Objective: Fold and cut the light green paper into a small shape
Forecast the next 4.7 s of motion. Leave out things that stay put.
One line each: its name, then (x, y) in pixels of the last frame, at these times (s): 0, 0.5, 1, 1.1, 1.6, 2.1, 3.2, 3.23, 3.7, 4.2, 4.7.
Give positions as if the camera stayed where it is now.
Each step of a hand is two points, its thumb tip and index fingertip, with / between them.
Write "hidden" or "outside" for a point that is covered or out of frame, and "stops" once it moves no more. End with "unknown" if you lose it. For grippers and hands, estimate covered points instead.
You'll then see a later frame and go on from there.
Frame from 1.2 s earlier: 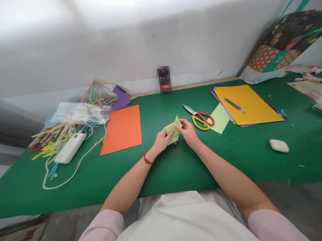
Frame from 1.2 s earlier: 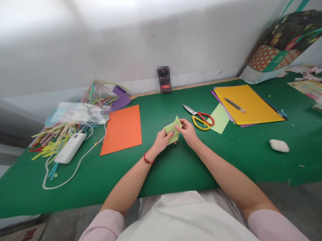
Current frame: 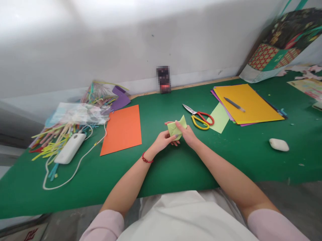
folded light green paper: (177, 128) (177, 128) (179, 126) (182, 124) (180, 125) (176, 128) (176, 128) (176, 128) (176, 128) (178, 131) (170, 125)
left hand: (180, 135)/(177, 137) (177, 131)/(179, 141) (177, 130)/(174, 131) (172, 128)/(169, 129) (179, 133)/(176, 134) (178, 132)/(175, 137) (180, 134)/(177, 138) (180, 135)/(177, 138) (178, 133)/(175, 141) (180, 134)/(181, 135) (171, 126)/(175, 128)
right hand: (174, 120)/(166, 125) (176, 120)/(168, 124) (178, 118)/(170, 120) (181, 116)/(174, 117) (179, 118)/(171, 120) (173, 122)/(166, 127) (174, 121)/(167, 126) (174, 121)/(167, 126) (174, 122)/(166, 128) (174, 123)/(167, 130) (174, 125)/(178, 132)

